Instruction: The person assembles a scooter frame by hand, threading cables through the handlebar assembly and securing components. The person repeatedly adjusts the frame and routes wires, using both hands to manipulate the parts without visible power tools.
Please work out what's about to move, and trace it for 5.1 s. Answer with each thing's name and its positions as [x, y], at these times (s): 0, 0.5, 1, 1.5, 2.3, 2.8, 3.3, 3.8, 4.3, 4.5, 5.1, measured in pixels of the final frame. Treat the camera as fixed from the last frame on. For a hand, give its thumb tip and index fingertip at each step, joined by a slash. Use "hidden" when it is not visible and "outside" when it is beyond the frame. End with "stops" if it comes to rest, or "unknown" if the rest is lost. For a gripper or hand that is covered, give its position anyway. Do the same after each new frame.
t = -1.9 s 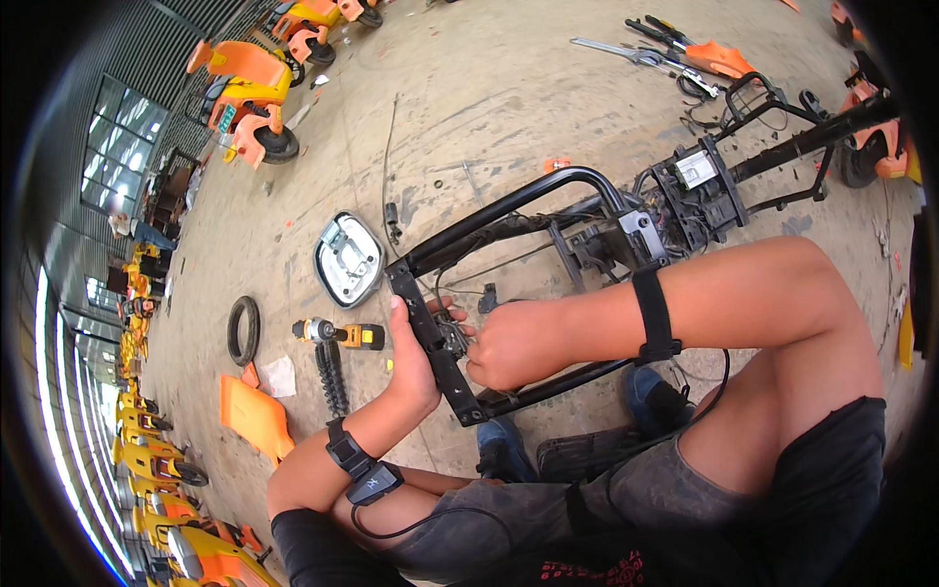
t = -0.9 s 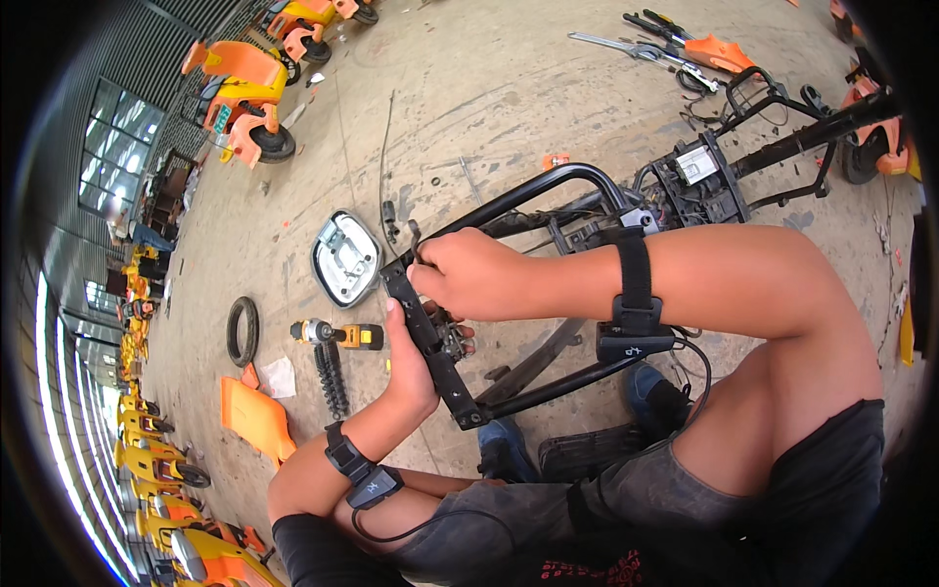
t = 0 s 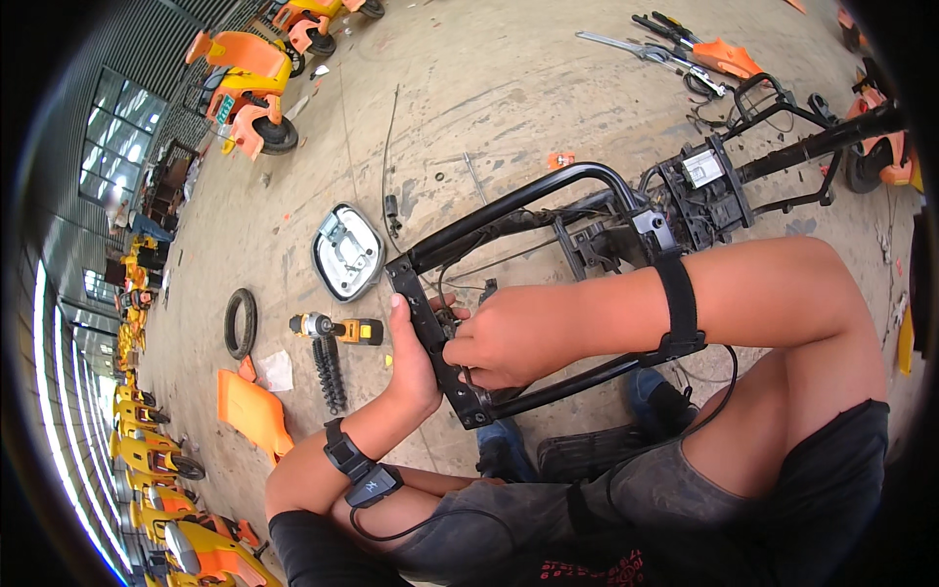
small metal wrench: [481, 393] [485, 394] [490, 390] [473, 346] [471, 343] [516, 280] [538, 292] [527, 349] [493, 295] [473, 297] [461, 296]
left hand: [390, 293]/[453, 300] [390, 294]/[452, 301] [392, 295]/[453, 301] [392, 291]/[453, 299] [393, 291]/[453, 298] [415, 278]/[463, 288] [426, 262]/[425, 259] [427, 282]/[441, 286] [417, 286]/[444, 293] [408, 293]/[439, 291] [407, 292]/[448, 285]
right hand: [479, 372]/[481, 355] [497, 360]/[492, 353] [504, 363]/[502, 354] [514, 366]/[510, 356] [510, 367]/[509, 357] [528, 327]/[549, 307] [551, 347]/[566, 325] [508, 371]/[549, 338] [470, 322]/[497, 318] [454, 317]/[476, 326] [451, 312]/[459, 314]

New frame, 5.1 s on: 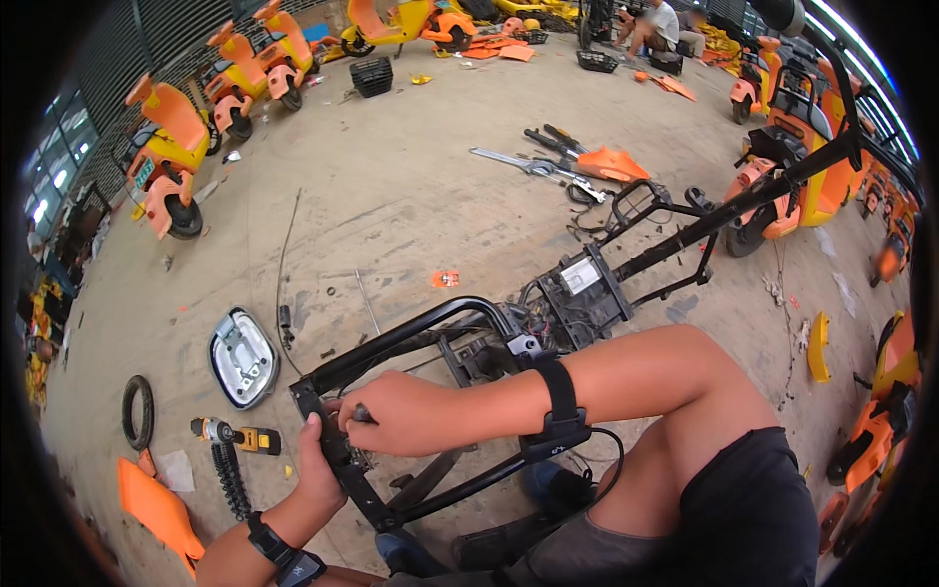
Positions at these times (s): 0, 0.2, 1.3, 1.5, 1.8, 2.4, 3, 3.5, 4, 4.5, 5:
black scooter frame: [524, 346] [525, 344] [521, 339] [523, 339] [517, 331] [514, 324] [527, 347] stops
small metal wrench: [359, 415] [359, 400] [333, 394] [329, 377] [325, 358] [303, 365] [368, 470] [371, 472] [379, 469] [385, 468] [394, 460]
left hand: [308, 409]/[344, 403] [306, 407]/[360, 418] [298, 405]/[348, 407] [300, 406]/[353, 416] [296, 406]/[342, 432] [300, 403]/[343, 432] [302, 406]/[345, 435] [303, 404]/[344, 430] stops
right hand: [352, 430]/[359, 431] [346, 418]/[353, 429] [331, 416]/[357, 416] [328, 399]/[349, 402] [323, 385]/[348, 403] [295, 379]/[314, 377] [392, 524]/[405, 506] [412, 535]/[399, 502] [429, 525]/[419, 505] [422, 516]/[415, 493] [393, 481]/[395, 465]

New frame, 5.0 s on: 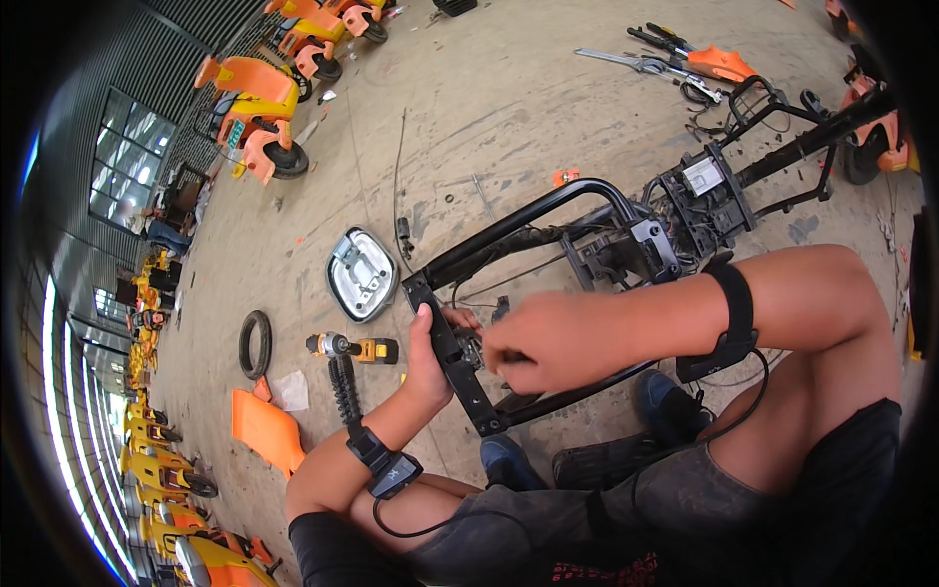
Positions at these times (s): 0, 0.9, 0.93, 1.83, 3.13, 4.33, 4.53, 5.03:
small metal wrench: [506, 357] [441, 342] [444, 353] [493, 372] [502, 352] [465, 309] [452, 303] [398, 256]
left hand: [417, 304]/[462, 326] [420, 304]/[467, 305] [422, 304]/[468, 310] [419, 301]/[460, 332] [428, 299]/[471, 322] [426, 299]/[475, 315] [424, 299]/[469, 320] [423, 302]/[460, 321]
right hand: [503, 379]/[507, 363] [444, 359]/[441, 338] [450, 371]/[447, 348] [539, 432]/[537, 410] [490, 389]/[488, 367] [456, 276]/[471, 300] [437, 257]/[452, 288] [403, 259]/[428, 280]

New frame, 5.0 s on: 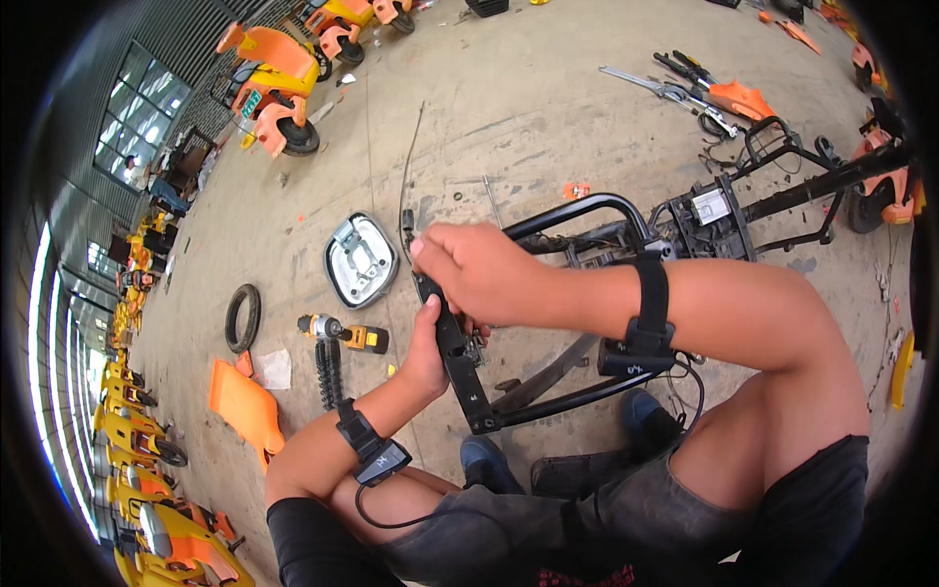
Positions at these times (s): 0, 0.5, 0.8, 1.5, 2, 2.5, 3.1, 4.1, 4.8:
black scooter frame: [656, 248] [663, 262] [663, 261] [669, 262] [662, 274] [628, 251] [653, 269] [641, 211] [689, 183]
small metal wrench: [415, 242] [480, 364] [494, 366] [570, 377] [728, 388] [574, 354] [483, 329] [586, 260] [606, 224]
left hand: [429, 292]/[463, 316] [431, 291]/[468, 325] [437, 286]/[474, 319] [457, 270]/[462, 288] [436, 288]/[414, 279] [437, 280]/[405, 268] [441, 304]/[460, 300] [431, 304]/[462, 286] [429, 233]/[464, 243]
right hand: [421, 245]/[442, 270] [496, 425]/[510, 408] [517, 427]/[527, 405] [553, 370]/[553, 358] [668, 429]/[665, 401] outside/[501, 580] [480, 386]/[503, 380] [600, 260]/[599, 252] [616, 225]/[611, 218]

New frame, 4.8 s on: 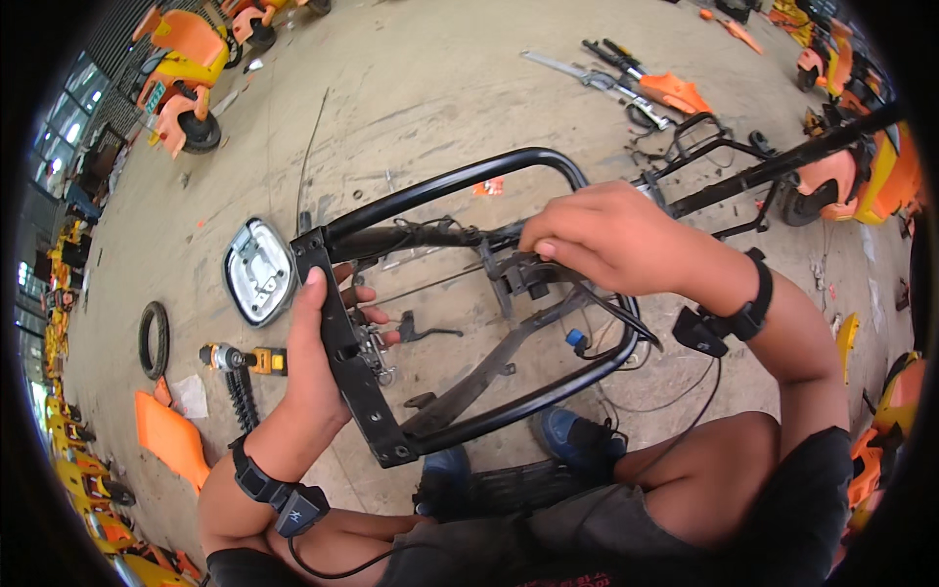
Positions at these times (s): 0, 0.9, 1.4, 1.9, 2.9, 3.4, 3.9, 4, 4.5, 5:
black scooter frame: [634, 198] [647, 264] [600, 213] [596, 255] [592, 276] [582, 265] [582, 269] [586, 279] [592, 291] [593, 291]
small metal wrench: [531, 252] [536, 212] [513, 261] [392, 328] hidden hidden hidden hidden [406, 425] [418, 419]
left hand: [312, 271]/[358, 273] [329, 254]/[355, 250] [305, 278]/[368, 289] [306, 317]/[367, 325] [318, 346]/[373, 346] [311, 347]/[366, 348] [308, 349]/[359, 338] [310, 348]/[357, 333] [313, 344]/[369, 332] [314, 344]/[370, 332]
right hand: [545, 254]/[538, 245] [554, 196]/[544, 188] [531, 295]/[536, 282] [393, 302]/[410, 319] [357, 343]/[374, 339] [325, 330]/[331, 326] [330, 355]/[344, 346] [364, 403]/[362, 386] [455, 477]/[441, 465] [476, 459]/[462, 451]

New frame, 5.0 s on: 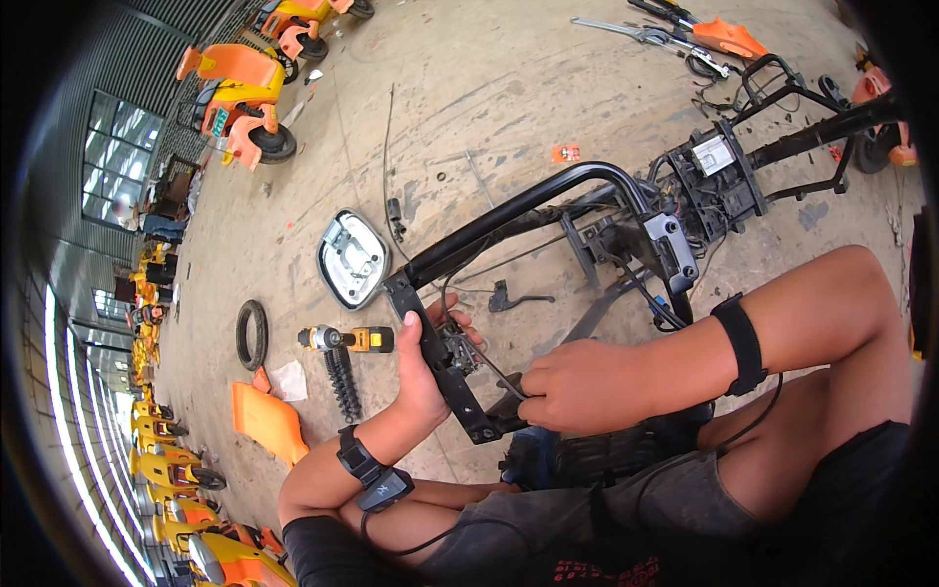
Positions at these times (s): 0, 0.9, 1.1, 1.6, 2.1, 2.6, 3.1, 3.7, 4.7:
black scooter frame: [668, 242] [653, 228] [652, 225] [652, 228] [666, 237] [670, 221] [666, 206] [664, 231] [673, 189]
small metal wrench: [502, 377] [446, 263] [425, 257] [390, 293] [479, 387] [504, 370] [528, 346] [560, 362] [576, 307]
left hand: [402, 310]/[457, 298] [401, 311]/[454, 308] [398, 311]/[453, 309] [397, 317]/[449, 311] [411, 312]/[458, 298] [429, 303]/[471, 292] [440, 292]/[477, 288] [429, 296]/[453, 300] [410, 257]/[440, 264]
right hand: [557, 417]/[544, 408] [439, 278]/[452, 286] [415, 269]/[429, 280] [393, 319]/[404, 306] [514, 447]/[506, 426] [552, 425]/[525, 413] [563, 405]/[546, 390] [557, 382]/[582, 373] [556, 366]/[588, 354]

